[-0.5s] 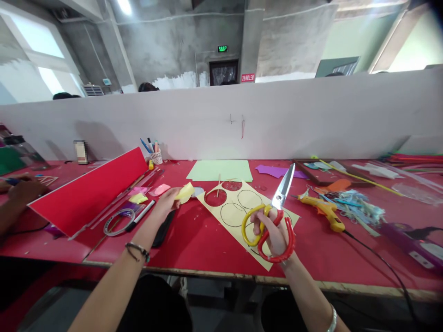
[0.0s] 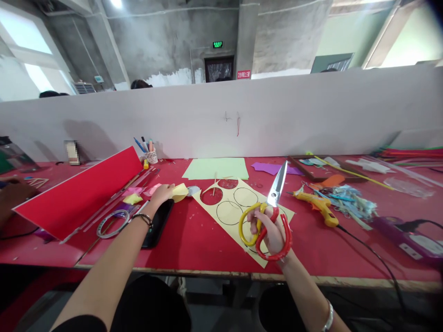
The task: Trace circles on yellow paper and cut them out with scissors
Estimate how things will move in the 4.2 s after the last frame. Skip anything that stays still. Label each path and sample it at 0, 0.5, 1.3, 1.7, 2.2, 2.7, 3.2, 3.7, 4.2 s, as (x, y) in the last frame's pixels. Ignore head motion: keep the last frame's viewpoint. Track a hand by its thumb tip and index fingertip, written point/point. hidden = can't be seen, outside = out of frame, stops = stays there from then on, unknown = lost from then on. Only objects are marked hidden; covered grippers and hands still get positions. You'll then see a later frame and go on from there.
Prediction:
yellow paper sheet with traced circles: (236, 208) (236, 208) (236, 208) (236, 208) (246, 210) (245, 210) (248, 198) (239, 167) (234, 136)
left hand: (178, 186)/(176, 183) (177, 183)/(174, 179) (207, 195)/(205, 189) (208, 193)/(206, 188) (222, 205)/(215, 199) (223, 207)/(220, 201) (222, 192)/(218, 187) (221, 161)/(217, 155) (204, 148)/(202, 157)

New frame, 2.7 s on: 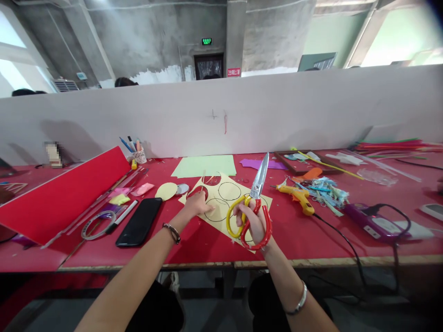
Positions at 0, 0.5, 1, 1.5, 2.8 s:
scissors with red and yellow handles: (253, 201) (254, 201) (252, 201) hidden (244, 201)
yellow paper sheet with traced circles: (224, 204) (223, 193) (216, 165) (205, 137) (197, 193)
left hand: (210, 203)/(207, 198) (208, 189)/(205, 184) (207, 159)/(203, 153) (188, 146)/(186, 156) (205, 204)/(202, 224)

